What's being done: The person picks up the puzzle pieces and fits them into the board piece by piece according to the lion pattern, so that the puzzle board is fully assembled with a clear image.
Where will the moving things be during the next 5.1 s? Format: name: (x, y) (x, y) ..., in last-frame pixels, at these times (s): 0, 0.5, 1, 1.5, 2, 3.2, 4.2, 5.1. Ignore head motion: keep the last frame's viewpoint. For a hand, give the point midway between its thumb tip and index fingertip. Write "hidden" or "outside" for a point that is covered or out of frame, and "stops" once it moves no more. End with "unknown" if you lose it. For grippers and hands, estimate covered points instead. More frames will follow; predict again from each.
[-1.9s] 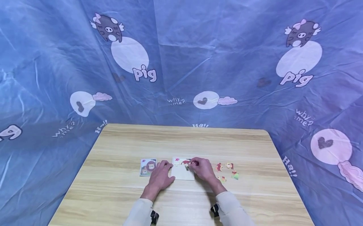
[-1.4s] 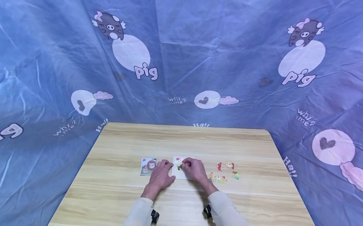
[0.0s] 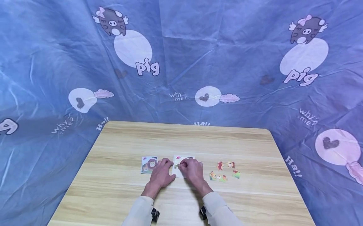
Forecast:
red lion mane puzzle piece: (220, 166) (220, 166) (220, 166) (220, 166) hidden (220, 166) (219, 164) (206, 164)
right hand: (182, 167) (181, 168) (186, 166) (198, 165) (207, 164) (223, 167) (222, 166) (212, 162)

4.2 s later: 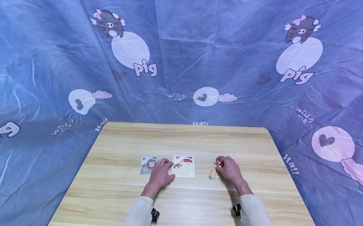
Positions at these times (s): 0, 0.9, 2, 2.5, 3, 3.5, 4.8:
red lion mane puzzle piece: (217, 164) (205, 164) (188, 162) (185, 162) (182, 163) stops
right hand: (221, 165) (211, 162) (193, 162) (189, 163) (187, 162) (187, 162) (184, 164)

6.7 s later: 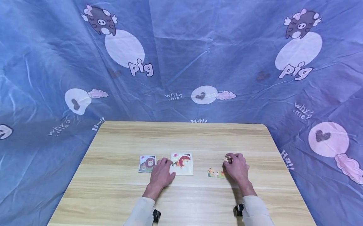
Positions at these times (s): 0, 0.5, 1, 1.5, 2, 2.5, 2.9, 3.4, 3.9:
lion face puzzle piece: (229, 160) (229, 161) (230, 160) (229, 160) (226, 160) (214, 161) (207, 161) (198, 164) (190, 165)
right hand: (230, 159) (233, 161) (236, 162) (235, 164) (233, 161) (222, 162) (213, 162) (203, 165) (195, 166)

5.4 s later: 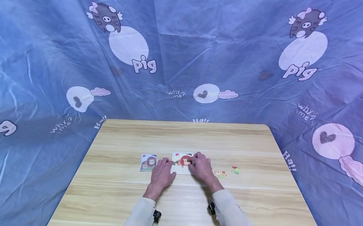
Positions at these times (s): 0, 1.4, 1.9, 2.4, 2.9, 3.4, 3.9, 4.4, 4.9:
orange and teal puzzle piece: (212, 171) (212, 171) (212, 171) (212, 171) (213, 171) (213, 172) (211, 171) (202, 169) (189, 168)
right hand: (191, 164) (202, 167) (208, 170) (213, 174) (217, 175) (216, 174) (215, 174) (206, 170) (193, 169)

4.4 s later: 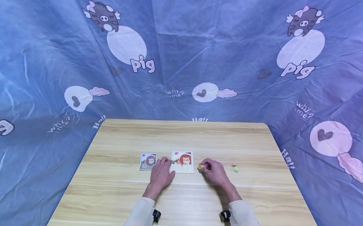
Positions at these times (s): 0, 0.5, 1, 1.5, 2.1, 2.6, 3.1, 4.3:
orange and teal puzzle piece: (201, 168) (189, 167) (179, 166) stops
right hand: (206, 169) (193, 168) (184, 166) (179, 165) (178, 166) (179, 165) (178, 164) (186, 166)

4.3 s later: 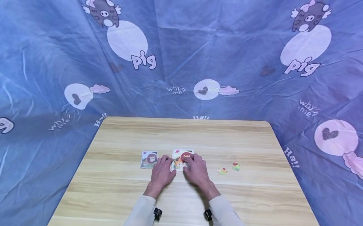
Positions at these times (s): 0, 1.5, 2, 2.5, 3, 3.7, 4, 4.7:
yellow and green puzzle piece: (222, 171) (222, 171) (222, 171) (222, 171) (219, 170) (209, 166) (203, 166) (187, 165)
right hand: (187, 165) (218, 170) (228, 172) (228, 176) (226, 174) (215, 167) (209, 166) (192, 166)

